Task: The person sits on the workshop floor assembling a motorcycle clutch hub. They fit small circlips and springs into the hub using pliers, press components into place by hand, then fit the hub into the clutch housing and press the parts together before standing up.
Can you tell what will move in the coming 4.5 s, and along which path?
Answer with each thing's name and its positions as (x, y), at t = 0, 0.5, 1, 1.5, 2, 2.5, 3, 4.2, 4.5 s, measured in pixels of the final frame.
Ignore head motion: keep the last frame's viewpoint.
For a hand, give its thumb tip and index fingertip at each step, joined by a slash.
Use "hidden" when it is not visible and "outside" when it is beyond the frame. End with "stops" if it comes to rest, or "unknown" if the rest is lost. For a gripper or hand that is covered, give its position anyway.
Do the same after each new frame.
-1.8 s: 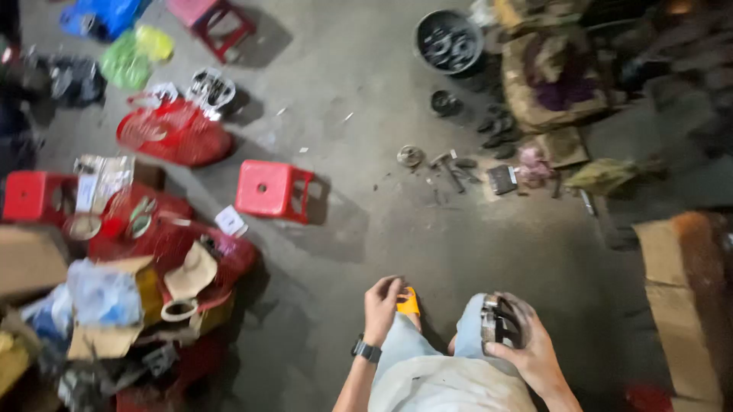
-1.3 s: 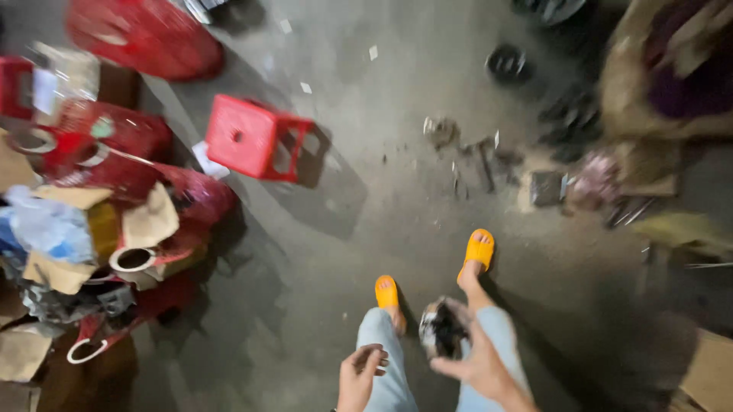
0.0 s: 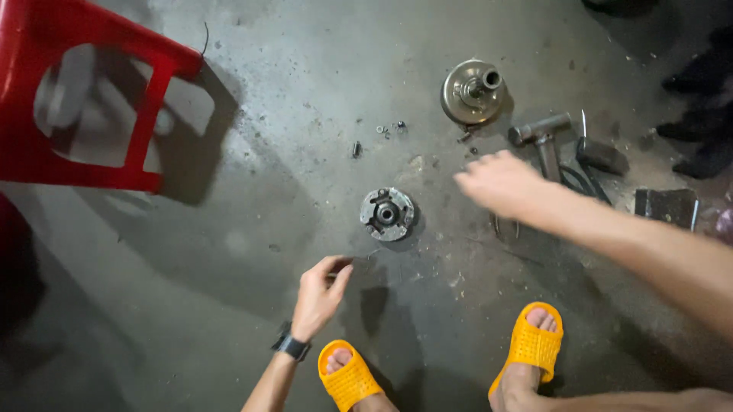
round metal clutch hub: (387, 214) (389, 210) (398, 216) (404, 208) (404, 207) (405, 206) (405, 207) (411, 213) (401, 203)
left hand: (350, 270)/(349, 261) (405, 241)/(368, 186) (409, 248)/(375, 200) (414, 237)/(381, 191) (412, 237)/(383, 192) (412, 236)/(383, 191) (412, 236)/(383, 191) (415, 243)/(414, 181) (422, 230)/(388, 178)
right hand: (483, 191)/(475, 181) (461, 217)/(459, 201) (420, 196)/(427, 182) (402, 124)/(401, 112) (409, 122)/(412, 116) (404, 142)/(411, 139) (401, 184)/(403, 176) (423, 123)/(422, 116) (410, 133)/(410, 123)

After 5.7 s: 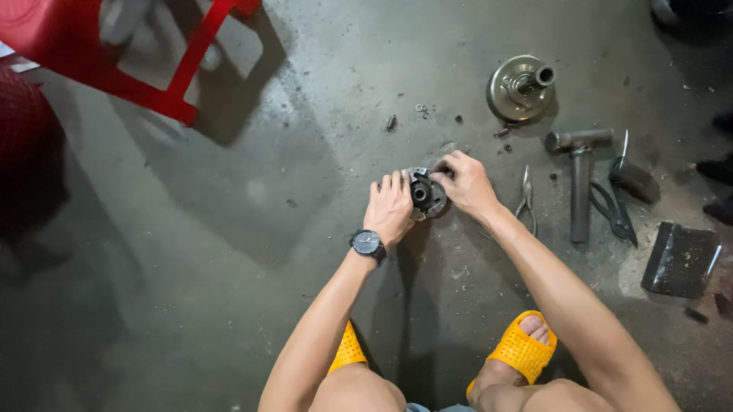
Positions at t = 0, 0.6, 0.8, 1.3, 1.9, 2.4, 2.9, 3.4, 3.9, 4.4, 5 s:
dark slip-joint pliers: (615, 214) (615, 214) (615, 214) (615, 214) (615, 214) (615, 214) (615, 214) (615, 214) (611, 214) (661, 240) (460, 258)
left hand: (408, 222)/(403, 170) (406, 212)/(402, 171) (403, 205)/(401, 170) (408, 213)/(404, 170) (438, 208)/(406, 155) (435, 213)/(405, 159) (433, 213)/(406, 160) (434, 214)/(406, 160) (436, 211)/(407, 158) (417, 107)/(418, 105) (419, 113)/(419, 107)
right hand: (432, 176)/(438, 169) (429, 178)/(431, 171) (425, 180)/(433, 168) (421, 116)/(426, 105) (486, 170)/(491, 167) (449, 164)/(451, 158) (436, 171)/(442, 163) (455, 179)/(465, 169) (614, 220)/(621, 218) (658, 249)/(669, 241) (455, 266)/(454, 268)

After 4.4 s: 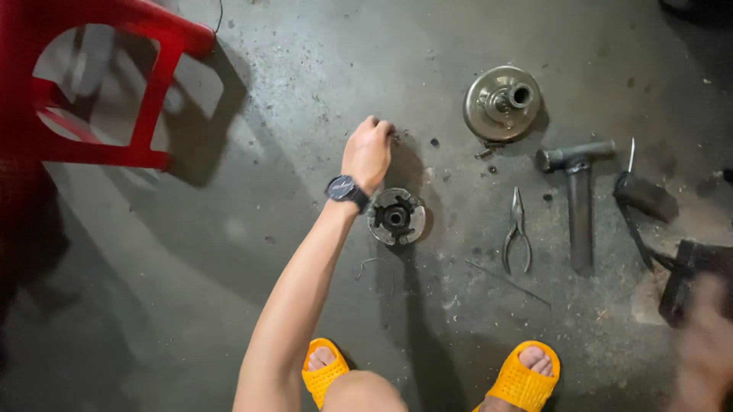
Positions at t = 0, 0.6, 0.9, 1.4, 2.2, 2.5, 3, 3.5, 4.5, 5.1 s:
dark slip-joint pliers: (678, 268) (442, 295) (499, 260) (383, 229) (400, 232) (425, 243) (426, 248) (454, 212) (427, 188) (437, 207)
small metal circlip: hidden hidden (388, 169) (360, 218) (377, 234) (391, 229) (406, 246) hidden hidden hidden
left hand: (389, 133)/(390, 129) (393, 136)/(392, 131) (390, 172)/(389, 169) (350, 224)/(353, 215) (374, 237)/(369, 232) (384, 233)/(390, 229) (396, 249)/(402, 242) (381, 241)/(374, 236) (391, 191)/(389, 190) (399, 195)/(396, 193)
right hand: (675, 278)/(689, 269) (437, 305)/(438, 304) (469, 282)/(466, 275) (379, 242)/(397, 245) (396, 240)/(413, 255) (413, 234)/(410, 245) (411, 247)/(413, 252) (442, 220)/(437, 216) (413, 197)/(416, 183) (436, 209)/(435, 218)

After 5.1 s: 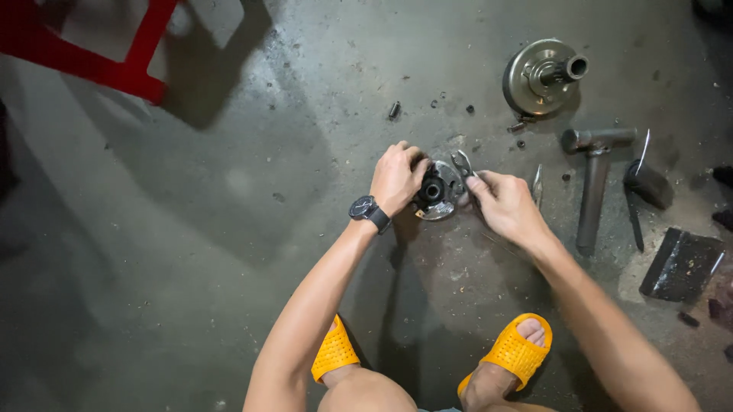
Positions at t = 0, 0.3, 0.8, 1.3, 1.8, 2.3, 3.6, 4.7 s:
dark slip-joint pliers: (468, 176) (463, 187) (457, 190) (431, 161) (460, 152) (463, 195) (449, 179) (450, 177)
left hand: (427, 162)/(421, 160) (427, 158)/(418, 158) (423, 157)/(417, 156) (391, 151)/(393, 147) (415, 155)/(413, 154) (427, 157)/(419, 157) (425, 162)/(419, 160) (419, 174)/(422, 160)
right hand: (471, 177)/(464, 188) (461, 178)/(458, 182) (457, 181)/(452, 188) (430, 170)/(429, 156) (447, 163)/(453, 156) (467, 185)/(458, 194) (442, 165)/(447, 183) (442, 167)/(457, 185)

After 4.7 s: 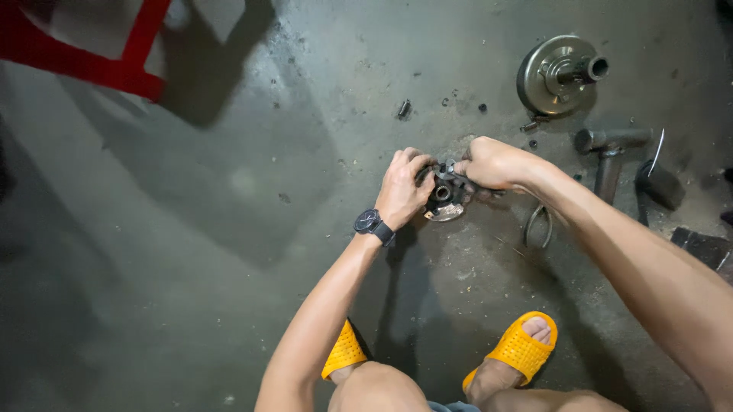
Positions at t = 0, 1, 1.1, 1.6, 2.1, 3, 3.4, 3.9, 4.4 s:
dark slip-joint pliers: (462, 179) (442, 163) (459, 148) (531, 142) (448, 159) (450, 185) (487, 185) (494, 143) (464, 185)
small metal circlip: hidden hidden hidden hidden (437, 142) (439, 176) (435, 169) (410, 200) (438, 191)
left hand: (430, 175)/(433, 161) (400, 146)/(401, 136) (407, 129)/(408, 118) (434, 102)/(440, 91) (431, 148)/(433, 138) (436, 179)/(432, 174) (430, 170)/(427, 165) (406, 201)/(406, 198) (430, 193)/(436, 191)
right hand: (454, 168)/(469, 187) (455, 156)/(461, 163) (461, 154)/(465, 156) (513, 157)/(510, 168) (455, 168)/(447, 176) (455, 191)/(458, 198) (479, 196)/(475, 205) (487, 158)/(493, 169) (451, 196)/(445, 202)

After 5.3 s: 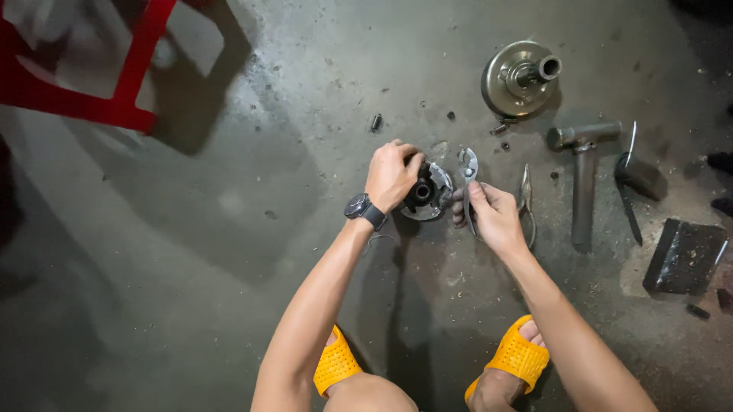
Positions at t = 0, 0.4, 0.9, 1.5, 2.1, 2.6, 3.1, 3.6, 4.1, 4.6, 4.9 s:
dark slip-joint pliers: (468, 183) (462, 179) (446, 188) (445, 183) (448, 181) (452, 180) (446, 177) (443, 178) (439, 155) (494, 169) (476, 177)
left hand: (421, 156)/(418, 154) (421, 159)/(419, 158) (416, 173)/(419, 159) (416, 176)/(417, 158) (417, 177)/(417, 159) (416, 177)/(418, 160) (416, 176)/(419, 159) (417, 176)/(418, 158) (388, 151)/(388, 136) (411, 102)/(415, 96) (418, 119)/(418, 109)
right hand: (474, 184)/(458, 198) (466, 177)/(452, 192) (450, 173)/(446, 187) (445, 166)/(447, 186) (445, 164)/(449, 185) (446, 168)/(455, 189) (444, 168)/(457, 191) (443, 170)/(451, 189) (440, 163)/(447, 169) (473, 176)/(470, 172) (462, 186)/(459, 183)

